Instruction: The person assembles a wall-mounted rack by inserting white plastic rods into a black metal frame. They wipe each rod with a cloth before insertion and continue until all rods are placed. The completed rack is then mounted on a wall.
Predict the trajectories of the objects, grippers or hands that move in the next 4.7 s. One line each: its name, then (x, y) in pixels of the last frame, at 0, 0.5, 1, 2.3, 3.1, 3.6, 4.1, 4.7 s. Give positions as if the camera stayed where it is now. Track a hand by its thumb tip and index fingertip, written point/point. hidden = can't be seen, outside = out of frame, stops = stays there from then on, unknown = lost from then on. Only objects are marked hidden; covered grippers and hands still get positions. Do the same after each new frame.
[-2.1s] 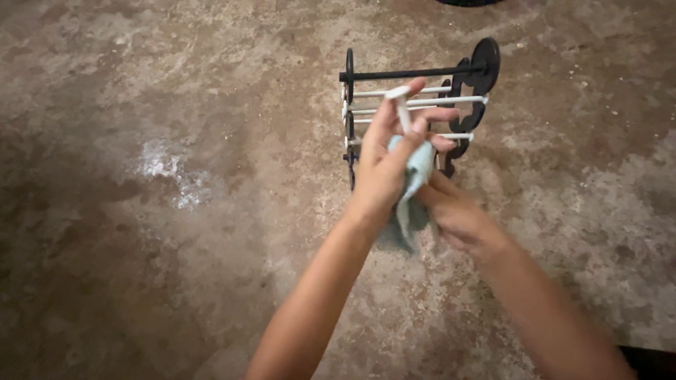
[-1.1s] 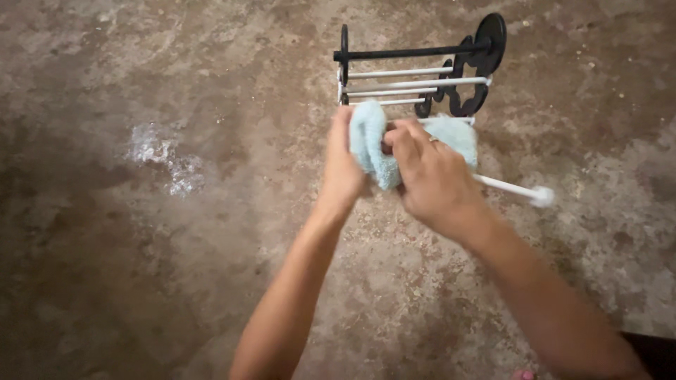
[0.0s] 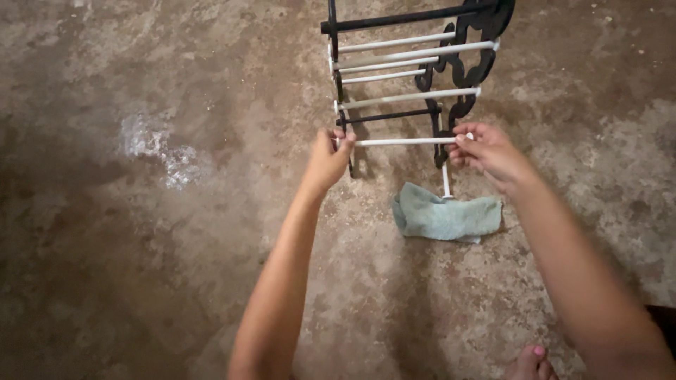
light blue cloth: (446, 215) (446, 215) (446, 215) (446, 215) (433, 153) (413, 170) (480, 134) (453, 131)
white plastic rod: (404, 141) (403, 128) (401, 122) (389, 104) stops
white plastic rod: (446, 177) (446, 177) (446, 177) (447, 110) (386, 129) (408, 128) (372, 120) (422, 102)
left hand: (349, 135)/(339, 139) (346, 136)/(339, 128) (344, 136)/(340, 124) (437, 121)/(406, 92) (402, 115)/(382, 114) (398, 128)/(409, 111) (364, 91)/(357, 85) (361, 72)/(358, 73)
right hand: (457, 138)/(452, 133) (455, 128)/(462, 119) (457, 119)/(461, 114) (440, 149)/(435, 153) (436, 138)/(439, 102) (415, 141)/(422, 90) (479, 117)/(480, 86) (460, 115)/(465, 88)

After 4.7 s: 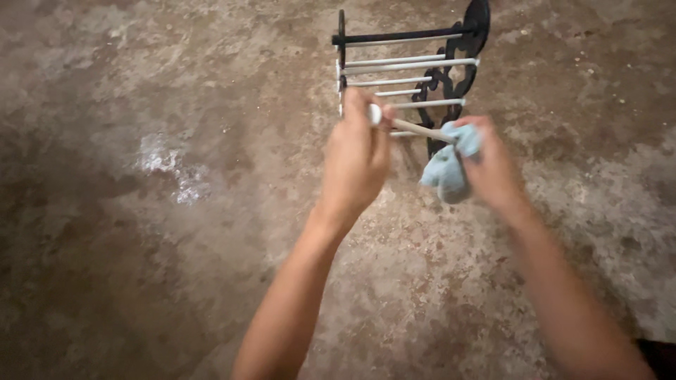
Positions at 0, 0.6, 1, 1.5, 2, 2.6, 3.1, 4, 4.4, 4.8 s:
light blue cloth: (452, 158) (415, 158) (466, 143) (468, 136) (426, 165) (485, 128) (475, 132) (486, 126) (462, 157) (490, 134)
white plastic rod: (425, 131) (438, 146) (409, 131) (420, 125) (456, 147) (397, 125) (399, 121) (411, 115) (473, 149) (440, 121)
left hand: (374, 103)/(371, 104) (391, 122)/(391, 128) (368, 108)/(368, 112) (376, 100)/(375, 110) (418, 124)/(411, 122) (340, 96)/(347, 111) (349, 104)/(356, 114) (359, 97)/(367, 110) (393, 112)/(404, 120) (382, 104)/(390, 117)
right hand: (458, 145)/(462, 122) (418, 150)/(416, 125) (477, 128)/(483, 86) (455, 141)/(450, 118) (408, 160)/(417, 116) (469, 140)/(472, 99) (451, 151)/(443, 111) (457, 152)/(452, 104) (426, 170)/(432, 95) (442, 151)/(439, 103)

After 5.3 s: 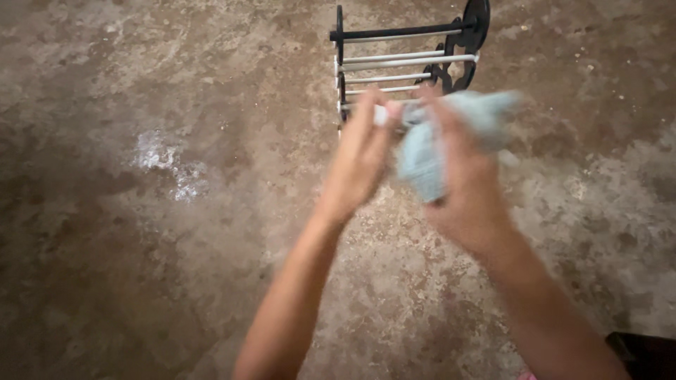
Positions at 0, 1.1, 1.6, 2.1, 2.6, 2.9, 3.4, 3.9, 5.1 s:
light blue cloth: (449, 135) (454, 134) (465, 161) (418, 236) (418, 236) (418, 236) (419, 234) (469, 138) (462, 125)
white plastic rod: (444, 122) (441, 133) (347, 106) (386, 171) (393, 157) (394, 150) (394, 150) (394, 150) (402, 151)
left hand: (389, 100)/(391, 108) (390, 110)/(391, 119) (279, 81)/(288, 98) (333, 154)/(335, 168) (342, 167)/(337, 157) (346, 167)/(345, 152) (318, 137)/(304, 129) (352, 105)/(328, 80) (365, 119)/(348, 99)
right hand: (432, 142)/(443, 90) (411, 150)/(416, 103) (460, 181)/(456, 152) (430, 166)/(428, 158) (443, 158)/(447, 150) (437, 160)/(456, 143) (402, 249)/(394, 214) (462, 133)/(476, 109) (461, 117)/(473, 86)

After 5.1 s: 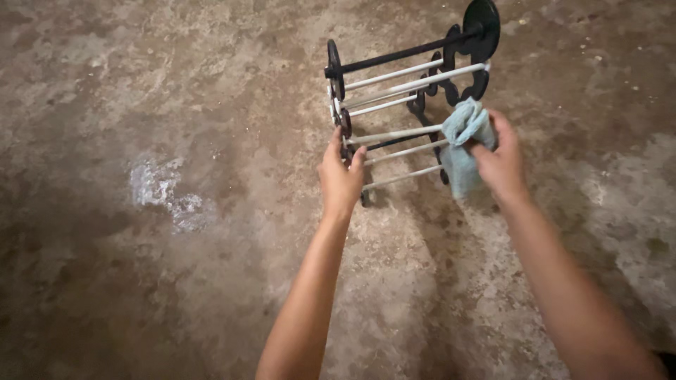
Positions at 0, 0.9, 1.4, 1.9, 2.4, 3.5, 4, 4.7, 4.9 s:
light blue cloth: (466, 142) (462, 150) (452, 162) (509, 202) (525, 87) (497, 98) (403, 129) (388, 112) (445, 123)
white plastic rod: (404, 153) (405, 154) (405, 156) (421, 191) (423, 208) stops
white plastic rod: (404, 177) (408, 177) (408, 179) (420, 212) (422, 226) stops
black rack frame with white rods: (407, 108) (407, 109) (407, 109) (428, 146) (434, 151) stops
left hand: (360, 149)/(340, 128) (366, 145)/(336, 121) (361, 150)/(342, 123) (372, 184)/(357, 155) (378, 88)/(354, 64) (374, 93)/(375, 86) (366, 96)/(371, 89) (359, 95)/(366, 90) (359, 97)/(363, 89)
right hand: (465, 140)/(476, 106) (470, 152)/(475, 112) (457, 158)/(460, 123) (498, 189)/(495, 176) (538, 89)/(555, 45) (484, 117)/(493, 83) (405, 139)/(397, 104) (383, 152)/(375, 113) (464, 133)/(460, 100)

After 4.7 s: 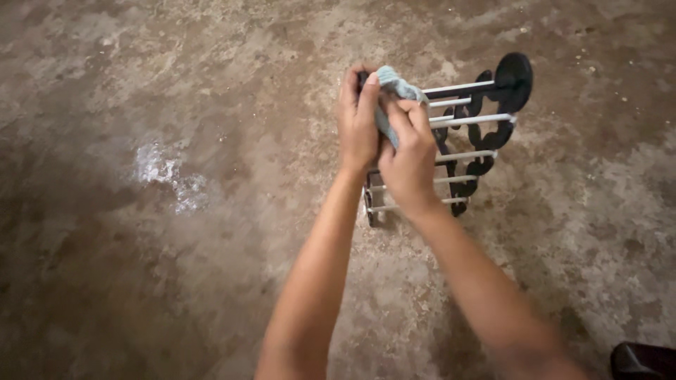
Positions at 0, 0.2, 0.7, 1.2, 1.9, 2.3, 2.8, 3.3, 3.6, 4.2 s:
light blue cloth: (396, 100) (448, 115) (423, 106) (515, 92) (410, 138) (468, 105) (433, 148) (412, 112) (420, 163) (401, 141)
left hand: (373, 80)/(379, 77) (373, 81)/(377, 75) (387, 78)/(388, 74) (382, 81)/(386, 77) (380, 80)/(385, 77) (377, 82)/(380, 77) (380, 81)/(384, 79) (383, 79)/(385, 74) (377, 81)/(381, 75) (383, 80)/(386, 75)
right hand: (391, 134)/(386, 98) (465, 121)/(463, 89) (420, 134)/(417, 101) (509, 117)/(515, 81) (416, 140)/(419, 111) (459, 124)/(467, 92) (451, 135)/(456, 108) (405, 144)/(406, 119) (431, 154)/(430, 137) (405, 160)/(403, 133)

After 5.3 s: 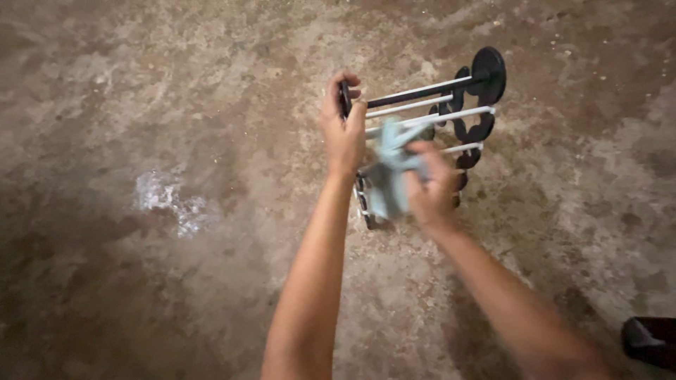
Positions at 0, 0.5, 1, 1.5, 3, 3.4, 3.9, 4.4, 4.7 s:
light blue cloth: (395, 164) (437, 121) (460, 134) (381, 153) (422, 138) (399, 164) (435, 120) (450, 141) (447, 133)
right hand: (410, 166)/(406, 145) (419, 142)/(432, 109) (466, 152)/(474, 125) (378, 177)/(372, 154) (408, 164)/(422, 131) (418, 174)/(409, 152) (415, 139)/(433, 112) (467, 151)/(469, 128) (430, 144)/(451, 123)

